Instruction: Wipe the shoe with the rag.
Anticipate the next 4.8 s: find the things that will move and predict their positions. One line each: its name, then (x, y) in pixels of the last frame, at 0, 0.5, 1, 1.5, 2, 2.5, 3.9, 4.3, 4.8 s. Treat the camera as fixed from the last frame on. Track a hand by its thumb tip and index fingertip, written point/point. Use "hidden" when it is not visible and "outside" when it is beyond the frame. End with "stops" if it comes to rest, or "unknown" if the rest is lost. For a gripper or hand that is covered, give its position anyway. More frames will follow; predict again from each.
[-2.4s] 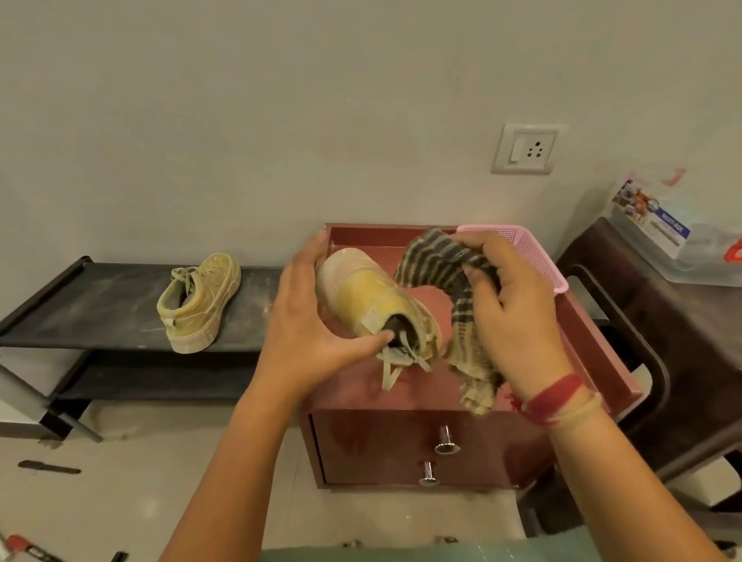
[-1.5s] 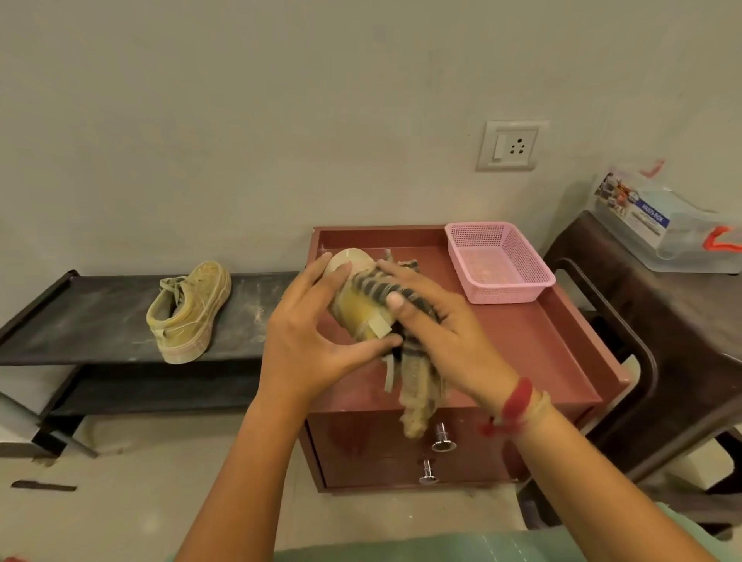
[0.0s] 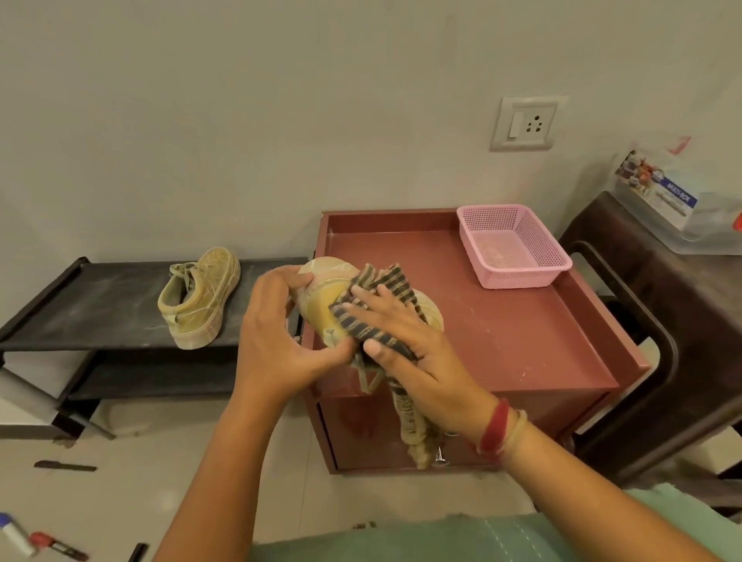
yellow sneaker: (339, 307) (343, 323) (357, 327) (360, 320) (354, 320) (352, 311) (352, 313) (357, 315) (356, 324)
striped rag: (390, 330) (383, 323) (415, 318) (394, 323) (389, 324) (391, 330) (401, 339) (429, 311) (396, 321)
left hand: (353, 331)/(314, 279) (360, 356)/(318, 271) (370, 352)/(323, 283) (373, 352)/(320, 282) (366, 349)/(313, 285) (366, 327)/(305, 279) (355, 324)/(302, 277) (359, 328)/(305, 279) (370, 353)/(314, 281)
right hand: (365, 334)/(344, 297) (360, 324)/(346, 297) (391, 316)/(382, 291) (370, 322)/(358, 295) (369, 323)/(358, 295) (373, 335)/(362, 302) (385, 346)/(367, 312) (418, 282)/(412, 260) (379, 311)/(378, 283)

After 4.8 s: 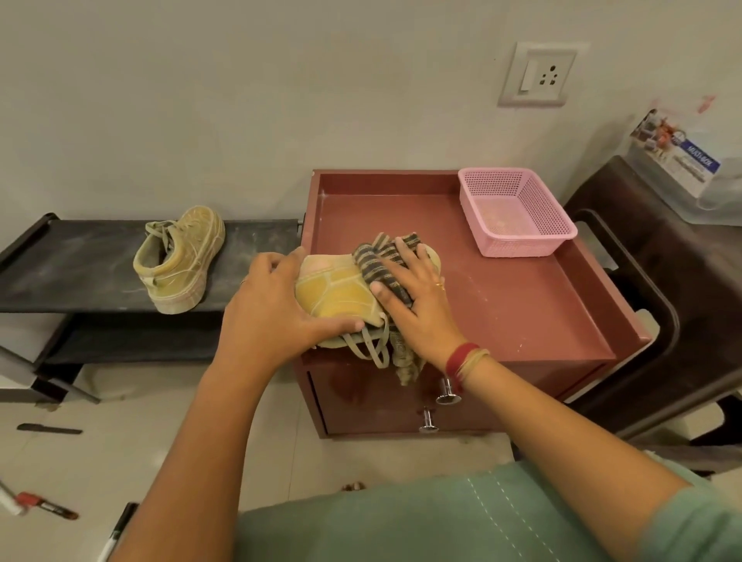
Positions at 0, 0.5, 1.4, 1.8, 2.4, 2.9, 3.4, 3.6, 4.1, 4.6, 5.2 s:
striped rag: (393, 287) (374, 295) (422, 286) (428, 292) (387, 293) (416, 291) (415, 294) (402, 301) (405, 292) (428, 295) (364, 286)
left hand: (365, 321)/(305, 242) (368, 325)/(311, 252) (368, 313)/(308, 247) (370, 310)/(308, 245) (363, 293)/(303, 238) (360, 293)/(303, 239) (359, 291)/(302, 238) (358, 295)/(303, 240) (358, 294)/(306, 240) (359, 296)/(302, 239) (349, 324)/(308, 241)
right hand: (375, 276)/(374, 246) (350, 294)/(341, 270) (402, 268)/(403, 238) (405, 278)/(404, 251) (368, 310)/(357, 276) (400, 274)/(398, 243) (401, 278)/(401, 247) (384, 302)/(375, 269) (382, 293)/(377, 258) (422, 260)/(417, 242) (337, 299)/(328, 261)

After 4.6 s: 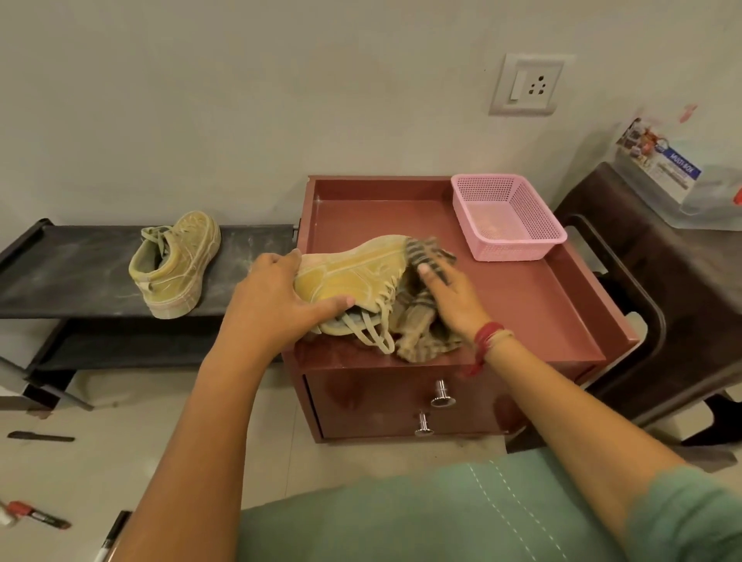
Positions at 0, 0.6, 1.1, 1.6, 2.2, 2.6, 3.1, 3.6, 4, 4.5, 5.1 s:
yellow sneaker: (351, 282) (339, 290) (344, 284) (353, 282) (352, 282) (366, 272) (345, 284) (344, 279) (348, 276) (339, 292) (335, 292)
striped rag: (422, 299) (359, 290) (401, 280) (422, 300) (423, 304) (346, 291) (412, 296) (414, 291) (418, 298) (412, 308) (419, 317)
left hand: (354, 299)/(298, 244) (344, 327)/(303, 246) (342, 319)/(308, 252) (333, 318)/(301, 243) (344, 319)/(301, 241) (329, 317)/(296, 230) (330, 316)/(302, 248) (329, 301)/(297, 240) (329, 291)/(291, 242) (295, 250)/(291, 285) (306, 334)/(307, 244)
right hand: (416, 264)/(410, 247) (332, 303)/(323, 265) (381, 267)/(384, 232) (407, 264)/(417, 237) (425, 253)/(434, 241) (298, 318)/(290, 289) (397, 284)/(413, 245) (405, 264)/(425, 236) (412, 266)/(427, 241) (403, 274)/(413, 249) (407, 303)/(391, 270)

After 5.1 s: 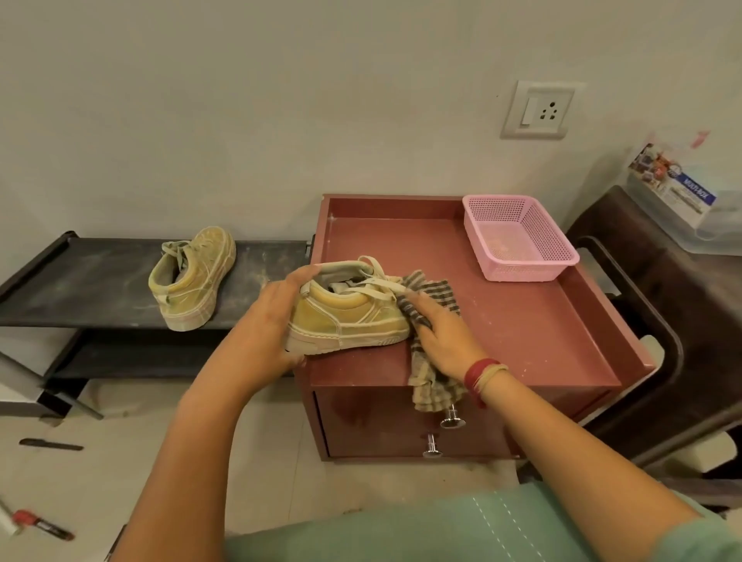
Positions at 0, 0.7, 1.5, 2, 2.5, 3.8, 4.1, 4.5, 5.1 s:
yellow sneaker: (348, 311) (355, 306) (359, 302) (366, 295) (374, 272) (407, 282) (401, 282) (371, 294) (367, 292)
striped rag: (430, 336) (435, 342) (437, 332) (456, 332) (451, 295) (452, 277) (442, 269) (396, 279) (399, 284)
left hand: (318, 351)/(322, 263) (328, 287)/(318, 261) (326, 278)/(276, 243) (341, 303)/(312, 269) (392, 302)/(320, 224) (435, 328)/(381, 229) (426, 327)/(375, 231) (403, 331)/(361, 239) (398, 334)/(351, 245)
right hand: (418, 323)/(402, 289) (415, 344)/(392, 301) (441, 306)/(433, 266) (433, 314)/(413, 277) (458, 260)/(452, 227) (429, 247)/(411, 220) (420, 247)/(404, 217) (386, 278)/(366, 246) (384, 281)/(365, 248)

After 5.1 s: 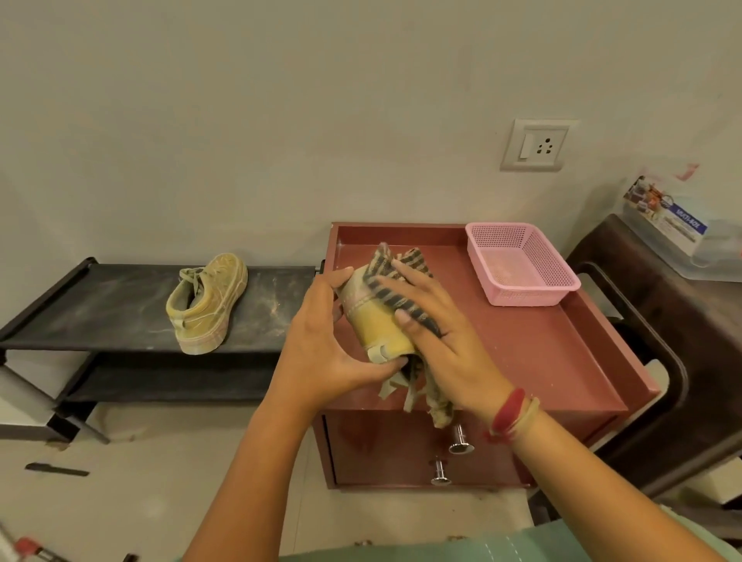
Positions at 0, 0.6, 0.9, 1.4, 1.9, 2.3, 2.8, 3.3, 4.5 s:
yellow sneaker: (378, 319) (362, 330) (360, 337) (368, 342) (376, 346) (376, 350) (376, 348) (385, 340) (380, 338)
striped rag: (408, 311) (426, 336) (418, 338) (407, 344) (424, 339) (424, 340) (418, 338) (453, 347) (456, 354)
left hand: (408, 358)/(363, 274) (374, 372)/(337, 279) (380, 381)/(332, 286) (380, 383)/(351, 293) (380, 387)/(355, 298) (381, 388)/(356, 299) (383, 383)/(353, 302) (378, 384)/(356, 300) (373, 387)/(348, 305)
right hand: (395, 308)/(376, 278) (398, 311)/(392, 288) (392, 317)/(386, 290) (379, 333)/(363, 307) (390, 332)/(380, 306) (404, 329)/(392, 301) (386, 325)/(378, 303) (434, 304)/(428, 284) (452, 299)/(441, 293)

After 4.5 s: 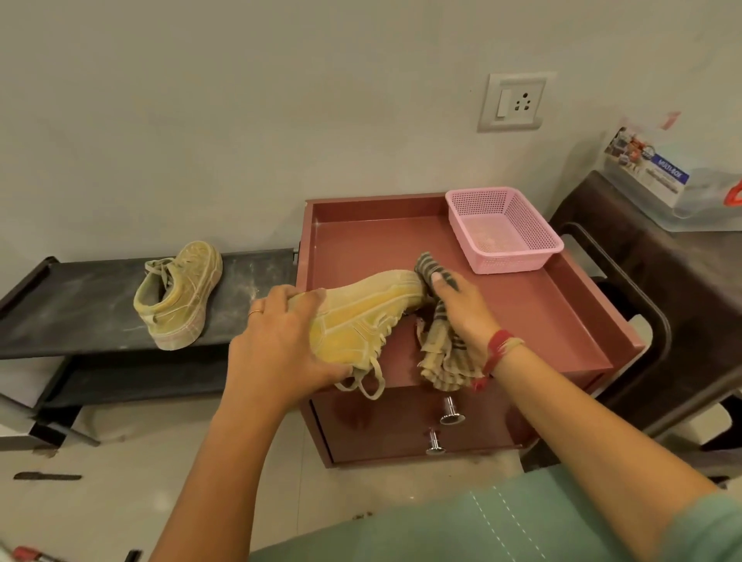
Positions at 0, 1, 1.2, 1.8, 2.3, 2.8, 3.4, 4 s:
yellow sneaker: (359, 316) (357, 314) (352, 321) (347, 316) (342, 307) (339, 315) (339, 313) (332, 318)
striped rag: (441, 327) (436, 312) (416, 302) (429, 310) (341, 313) (418, 313) (343, 313) (395, 293)
left hand: (355, 368)/(323, 285) (353, 363)/(322, 282) (347, 364)/(321, 281) (338, 367)/(306, 269) (327, 351)/(270, 246) (327, 361)/(281, 258) (323, 352)/(270, 248) (329, 363)/(295, 275)
right hand: (433, 271)/(422, 265) (434, 263)/(430, 254) (379, 294)/(372, 268) (414, 263)/(409, 253) (284, 323)/(273, 288) (405, 272)/(408, 269) (289, 323)/(279, 285) (370, 284)/(370, 254)

